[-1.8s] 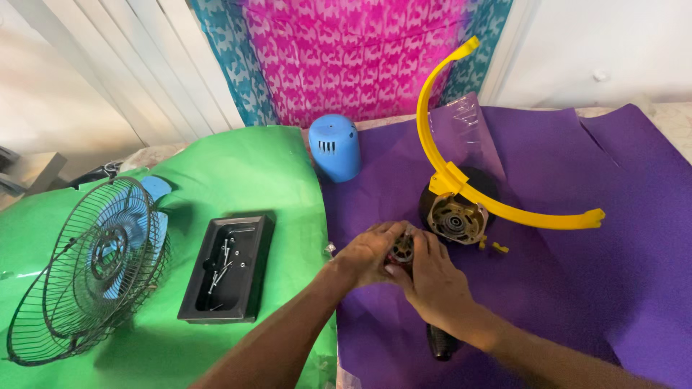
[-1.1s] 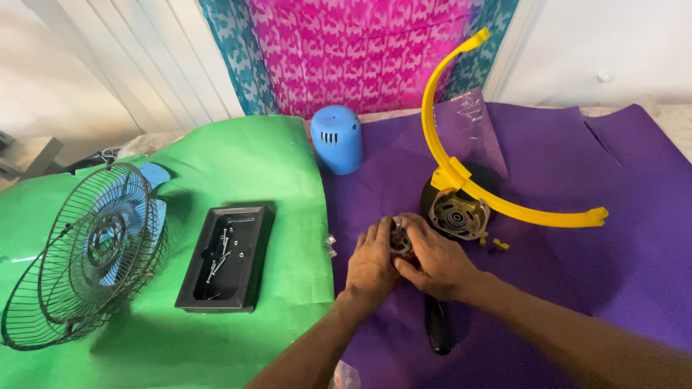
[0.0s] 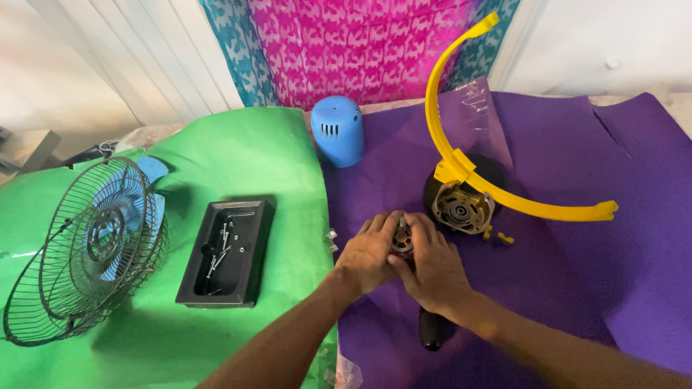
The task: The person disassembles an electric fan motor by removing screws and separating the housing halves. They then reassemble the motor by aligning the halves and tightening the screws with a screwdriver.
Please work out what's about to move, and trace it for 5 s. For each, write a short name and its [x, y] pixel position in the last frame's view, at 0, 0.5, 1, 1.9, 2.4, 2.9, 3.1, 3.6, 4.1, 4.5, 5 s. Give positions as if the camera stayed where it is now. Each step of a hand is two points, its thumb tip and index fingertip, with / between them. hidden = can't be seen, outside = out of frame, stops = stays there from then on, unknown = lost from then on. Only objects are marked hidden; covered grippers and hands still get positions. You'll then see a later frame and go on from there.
fan motor body with copper windings: [401, 237] [395, 238] [401, 238] [411, 243] [415, 243] [413, 248] [412, 246] [406, 249] [408, 263] stops
round metal motor end cover: [462, 207] [462, 207] [462, 207] [462, 207] [462, 207] [462, 207] [462, 207] [462, 207] [459, 200] [439, 196] [450, 210]
left hand: [396, 267]/[397, 211] [401, 264]/[387, 213] [390, 264]/[399, 210] [396, 264]/[402, 209] [410, 259]/[394, 210] [397, 243]/[401, 206] [396, 226]/[398, 216] [392, 224]/[378, 207] [372, 214]/[363, 198] [399, 181]/[398, 165] [441, 185]/[429, 165]
right hand: [389, 258]/[409, 217] [399, 261]/[398, 214] [388, 257]/[411, 217] [388, 254]/[408, 216] [403, 254]/[405, 209] [397, 245]/[411, 209] [402, 239]/[404, 206] [406, 240]/[415, 206] [446, 220]/[445, 210] [453, 173]/[444, 173] [466, 171]/[449, 171]

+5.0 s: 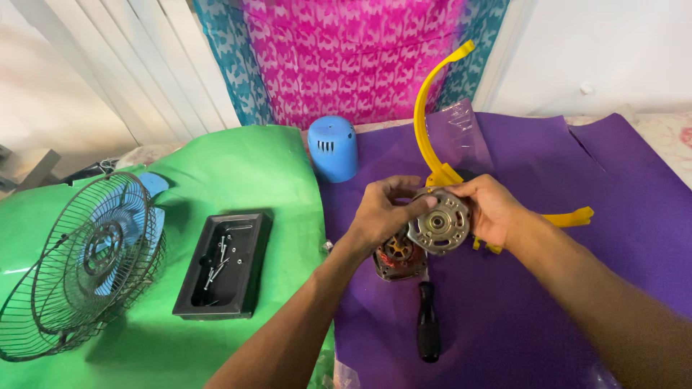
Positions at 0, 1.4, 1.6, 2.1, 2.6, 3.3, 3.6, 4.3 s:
round metal motor end cover: [438, 223] [404, 232] [400, 229] [402, 226] [405, 226] [404, 232] stops
left hand: [428, 199]/[417, 182] [386, 220]/[378, 209] [382, 216]/[383, 213] [387, 204]/[387, 207] [384, 211]/[378, 208] [395, 204]/[403, 212] [392, 215]/[393, 220] [389, 217]/[389, 221]
right hand: [452, 186]/[436, 187] [426, 221]/[417, 226] [420, 221]/[414, 227] [421, 220]/[410, 224] [410, 200]/[399, 211] [412, 209]/[412, 220] [406, 213]/[402, 223] [401, 212]/[394, 222]

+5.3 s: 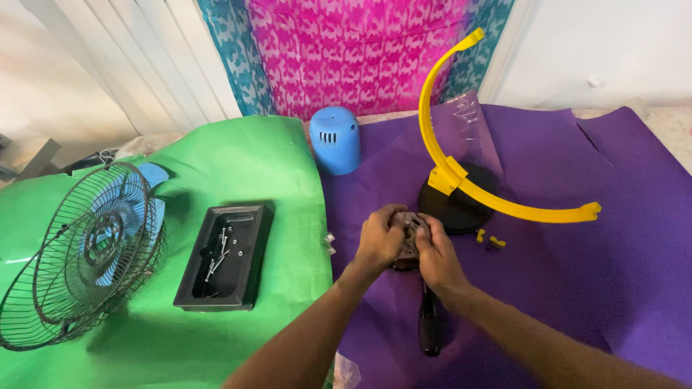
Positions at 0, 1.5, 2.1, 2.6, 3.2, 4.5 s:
fan motor body with copper windings: [405, 256] [395, 255] [389, 238] [391, 237] [409, 251] [396, 237]
round metal motor end cover: [409, 234] [396, 246] [401, 246] [394, 242] [411, 240] [398, 223]
left hand: [398, 214]/[403, 208] [394, 246]/[386, 225] [402, 255]/[391, 215] [390, 241]/[380, 213] [394, 224]/[406, 237] [395, 230]/[384, 248]
right hand: [421, 230]/[414, 219] [409, 251]/[405, 233] [413, 246]/[411, 216] [406, 241]/[406, 220] [420, 231]/[405, 224] [409, 225]/[405, 228]

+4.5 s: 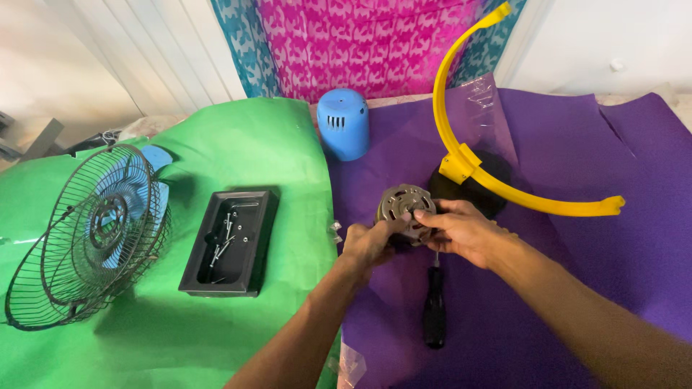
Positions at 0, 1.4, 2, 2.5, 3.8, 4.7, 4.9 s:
black-handled screwdriver: [435, 290] [435, 290] [435, 290] [435, 290] [435, 290] [465, 285] [495, 276]
small yellow plastic clip: [493, 225] [493, 225] [488, 228] [485, 231] hidden hidden [363, 228]
left hand: [403, 220]/[391, 237] [410, 245]/[385, 184] [408, 246]/[383, 179] [403, 206]/[401, 191] [406, 219]/[413, 219] [371, 236]/[369, 229] [360, 217]/[362, 214]
right hand: [417, 214]/[413, 217] [417, 224]/[418, 202] [445, 219]/[446, 215] [479, 243]/[480, 226] [421, 226]/[414, 219] [444, 236]/[445, 216] [441, 215]/[435, 220]

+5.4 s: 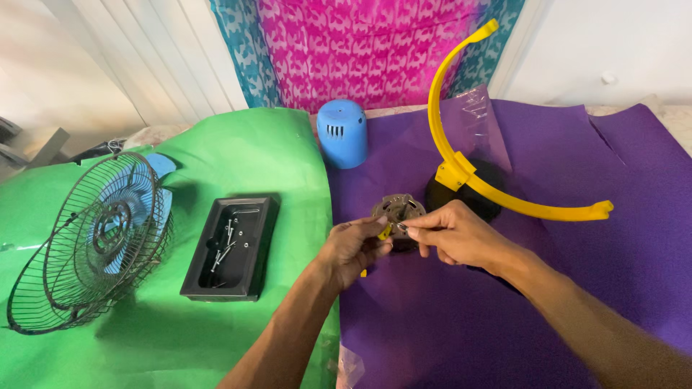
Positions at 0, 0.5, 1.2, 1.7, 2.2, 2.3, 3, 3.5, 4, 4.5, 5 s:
black-handled screwdriver: [487, 268] [481, 272] [483, 271] [488, 280] [499, 252] [498, 251] [485, 270] [488, 272] [492, 273] [457, 213] [462, 240]
small yellow plastic clip: [385, 231] [397, 237] [394, 234] [391, 243] [389, 251] [389, 253] hidden hidden hidden [400, 239] [390, 207]
left hand: [383, 219]/[388, 222] [393, 224]/[400, 221] [390, 221]/[398, 220] [395, 226]/[398, 215] [395, 237]/[394, 239] [396, 238]/[396, 241] [403, 234]/[408, 230] [409, 232]/[411, 230] [413, 224]/[417, 214] [396, 221]/[403, 220] [394, 213]/[395, 199]
right hand: [414, 234]/[399, 230] [414, 238]/[410, 250] [414, 233]/[419, 247] [420, 235]/[415, 251] [414, 250]/[414, 247] [412, 248]/[419, 251] [412, 244]/[410, 253] [416, 240]/[418, 252] [422, 228]/[415, 240] [421, 204]/[418, 197] [456, 203]/[450, 203]

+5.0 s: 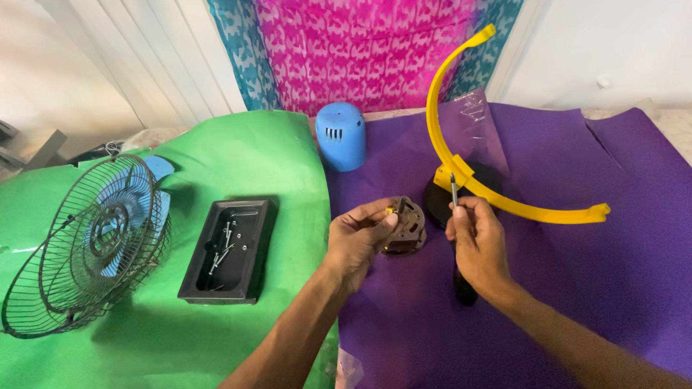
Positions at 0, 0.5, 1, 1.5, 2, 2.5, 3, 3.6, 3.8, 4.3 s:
black-handled screwdriver: [461, 244] [476, 271] [475, 270] [471, 266] [468, 264] [471, 266] [478, 276] [498, 254] [479, 284] hidden
small yellow plastic clip: [389, 212] [384, 228] [381, 231] [383, 227] [384, 223] [383, 226] [382, 239] [382, 254] hidden hidden
left hand: [393, 217]/[394, 204] [380, 214]/[388, 212] [378, 218]/[383, 218] [385, 212]/[391, 205] [378, 210]/[387, 207] [380, 213]/[388, 208] [389, 223]/[396, 213] [387, 238]/[391, 239] [399, 235]/[404, 226] [401, 239]/[406, 236]
right hand: [455, 207]/[449, 208] [419, 234]/[403, 232] [420, 238]/[399, 229] [419, 229]/[409, 245] [416, 228]/[402, 241] [418, 228]/[402, 240] [420, 235]/[408, 251] [414, 252]/[413, 247] [414, 244]/[421, 261] [412, 251]/[413, 261]

